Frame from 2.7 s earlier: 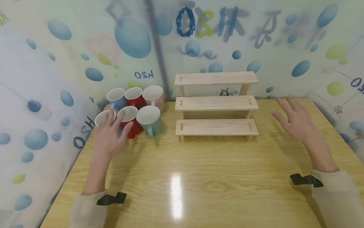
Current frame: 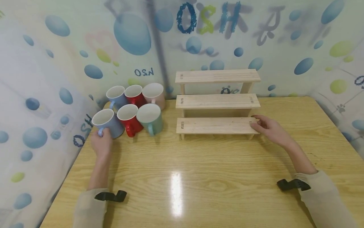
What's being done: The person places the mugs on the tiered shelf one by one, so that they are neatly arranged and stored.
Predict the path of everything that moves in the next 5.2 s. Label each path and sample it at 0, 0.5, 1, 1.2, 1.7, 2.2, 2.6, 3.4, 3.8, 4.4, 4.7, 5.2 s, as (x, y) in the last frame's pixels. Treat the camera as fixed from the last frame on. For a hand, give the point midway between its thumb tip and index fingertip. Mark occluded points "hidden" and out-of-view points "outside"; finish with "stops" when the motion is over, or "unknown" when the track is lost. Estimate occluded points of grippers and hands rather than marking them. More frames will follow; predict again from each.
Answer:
light blue mug: (108, 123) (101, 123) (96, 113) (96, 110) (113, 100) (135, 96) (154, 94) (190, 82) (208, 76) (221, 68) (229, 67) (240, 63)
left hand: (102, 134) (91, 135) (86, 130) (86, 127) (100, 118) (120, 112) (138, 107) (171, 92) (189, 83) (202, 72) (210, 69) (221, 63)

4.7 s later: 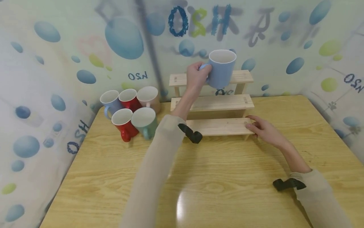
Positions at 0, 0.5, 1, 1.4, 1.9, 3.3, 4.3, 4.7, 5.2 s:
light blue mug: (221, 69) (231, 64) (236, 62) stops
left hand: (203, 71) (214, 65) (218, 62) (219, 61) (220, 61) (190, 70) (141, 88) (116, 94) (96, 108)

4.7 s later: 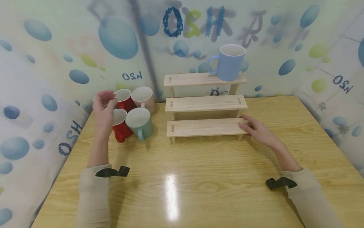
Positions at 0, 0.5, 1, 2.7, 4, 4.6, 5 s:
light blue mug: (106, 102) (106, 102) (106, 102) (96, 111) hidden (144, 69) (167, 71)
left hand: (110, 95) (90, 108) (95, 110) (87, 119) unknown

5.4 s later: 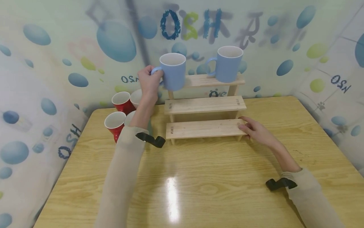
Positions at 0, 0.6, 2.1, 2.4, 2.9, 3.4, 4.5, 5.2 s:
light blue mug: (173, 72) (182, 68) (187, 66) stops
left hand: (155, 74) (164, 69) (161, 66) (154, 72) (136, 88) (118, 108) (108, 134) (117, 136)

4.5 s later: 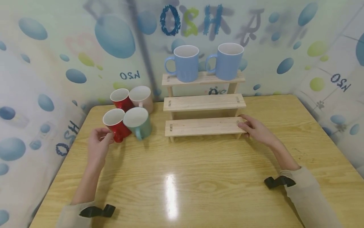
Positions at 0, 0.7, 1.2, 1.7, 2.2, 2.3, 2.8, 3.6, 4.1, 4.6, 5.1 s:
red mug: (117, 124) (118, 124) (116, 125) (112, 131) (99, 123) (98, 121) (104, 117) (137, 111) (164, 108) (187, 105) (205, 106)
left hand: (106, 131) (116, 133) (110, 135) (98, 138) (85, 132) (84, 130) (93, 122) (124, 116) (148, 112) (172, 107) (188, 107)

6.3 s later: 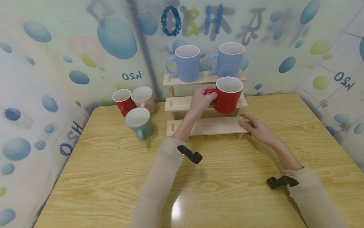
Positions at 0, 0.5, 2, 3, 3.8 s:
left hand: (212, 95) (215, 91) (199, 89) (152, 94) (115, 102)

